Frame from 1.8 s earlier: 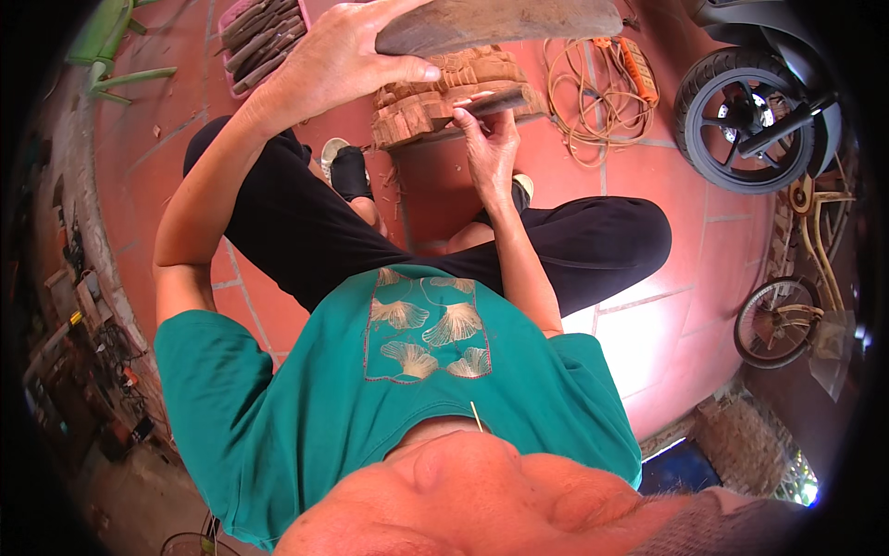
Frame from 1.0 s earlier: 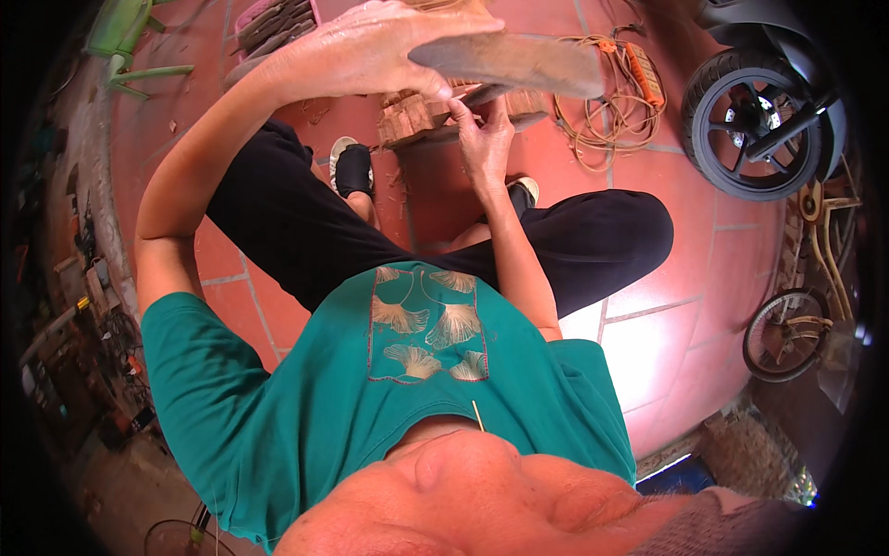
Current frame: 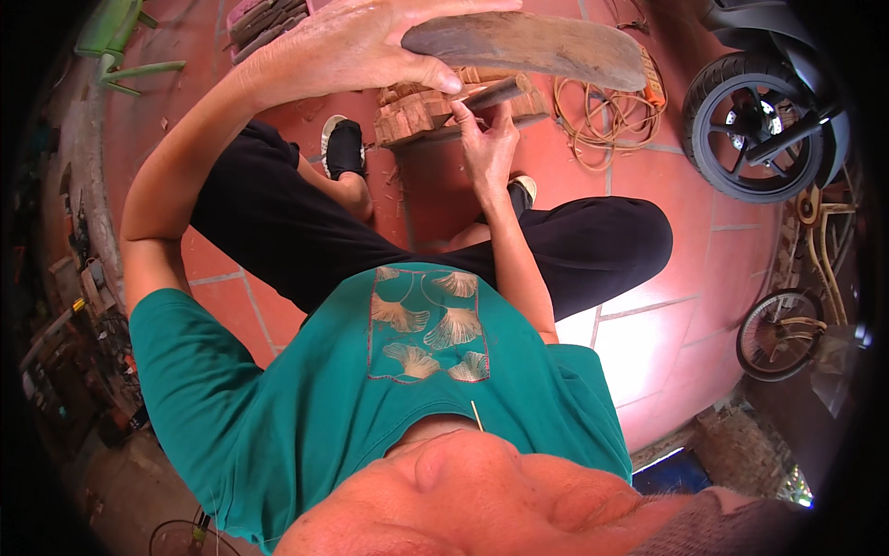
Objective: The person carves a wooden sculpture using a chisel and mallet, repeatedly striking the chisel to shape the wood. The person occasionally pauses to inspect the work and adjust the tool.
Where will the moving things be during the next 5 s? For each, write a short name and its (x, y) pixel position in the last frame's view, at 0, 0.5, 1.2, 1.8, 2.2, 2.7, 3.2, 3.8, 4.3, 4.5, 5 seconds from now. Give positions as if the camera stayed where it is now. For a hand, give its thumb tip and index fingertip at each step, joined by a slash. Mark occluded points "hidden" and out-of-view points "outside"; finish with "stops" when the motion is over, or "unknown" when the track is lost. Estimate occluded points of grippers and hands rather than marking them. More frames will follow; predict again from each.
flat wooden mallet: (514, 42) (510, 55) (491, 66) (534, 60) (534, 63) (491, 83) (513, 44) (522, 56) (499, 68) (527, 52) (515, 41)
left hand: (454, 82)/outside (419, 84)/(507, 17) (421, 86)/(495, 26) (455, 89)/(537, 24) (450, 93)/(528, 27) (423, 97)/(508, 43) (454, 78)/outside (460, 87)/(511, 12) (435, 86)/(508, 31) (459, 82)/(519, 14) (445, 73)/(496, 0)

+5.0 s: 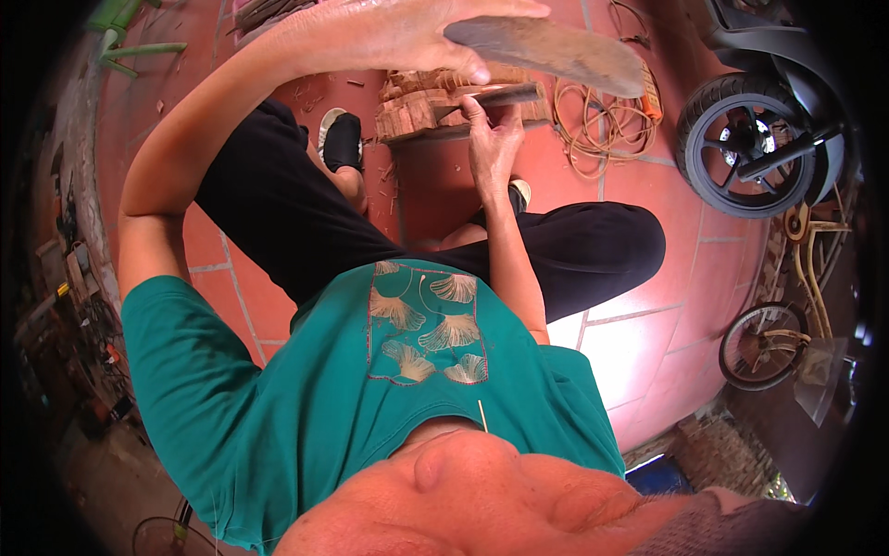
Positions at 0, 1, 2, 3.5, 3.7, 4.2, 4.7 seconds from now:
flat wooden mallet: (536, 47) (501, 66) (509, 62) (534, 55) (526, 65) (543, 32) (515, 53)
left hand: (466, 71)/(519, 6) (442, 80)/(516, 35) (450, 83)/(509, 24) (473, 75)/(520, 17) (469, 82)/(518, 22) (467, 63)/outside (473, 68)/(518, 3)

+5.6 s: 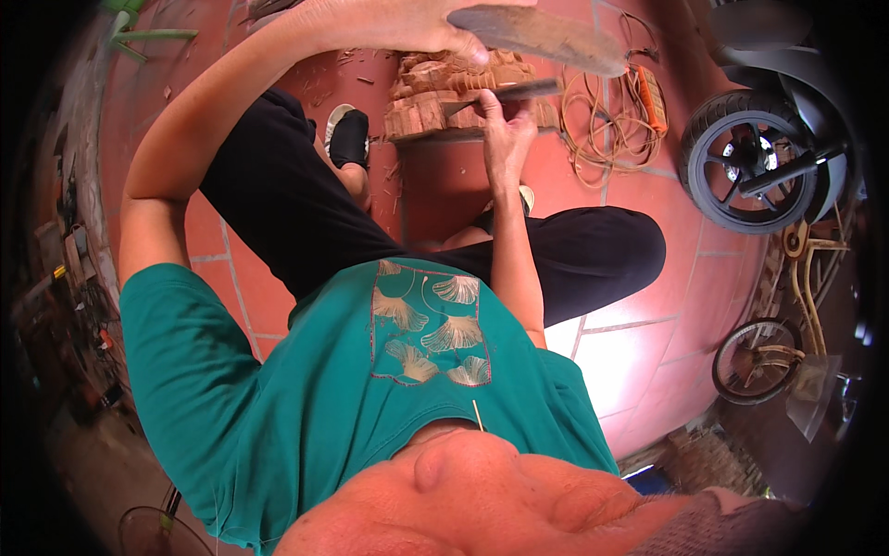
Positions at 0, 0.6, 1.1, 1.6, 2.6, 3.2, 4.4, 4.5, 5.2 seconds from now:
flat wooden mallet: (531, 32) (521, 4) (462, 42) (476, 8) (474, 15) (448, 34) (467, 13) (470, 14) (445, 53)
dark-handled carving chisel: (503, 95) (474, 85) (457, 87) (464, 78) (455, 78) (459, 80) (468, 91) (468, 91) (454, 94)
left hand: (475, 55)/outside (461, 36)/outside (416, 70)/(432, 9) (421, 49)/outside (416, 63)/outside (402, 68)/outside (412, 57)/outside (414, 58)/outside (398, 75)/(424, 13)
right hand: (484, 91)/(499, 85) (447, 90)/(471, 76) (432, 95)/(454, 80) (437, 89)/(462, 71) (433, 87)/(455, 75) (434, 88)/(456, 75) (442, 100)/(464, 79) (442, 101)/(464, 80) (431, 103)/(449, 84)

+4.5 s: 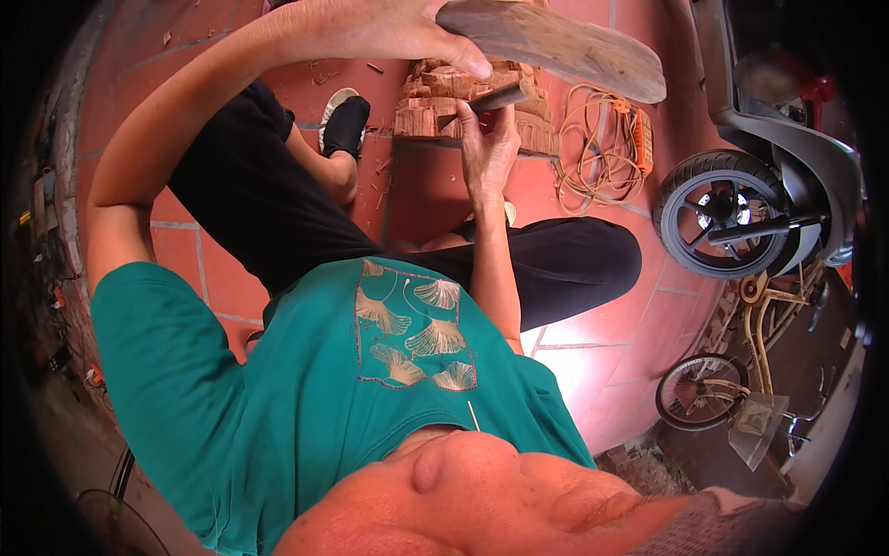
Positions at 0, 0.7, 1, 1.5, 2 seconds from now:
flat wooden mallet: (542, 40) (500, 68) (517, 45) (538, 53) (521, 74)
left hand: (478, 66)/outside (453, 77)/(486, 20) (456, 66)/(490, 4) (475, 79)/(510, 6) (463, 95)/(505, 23)

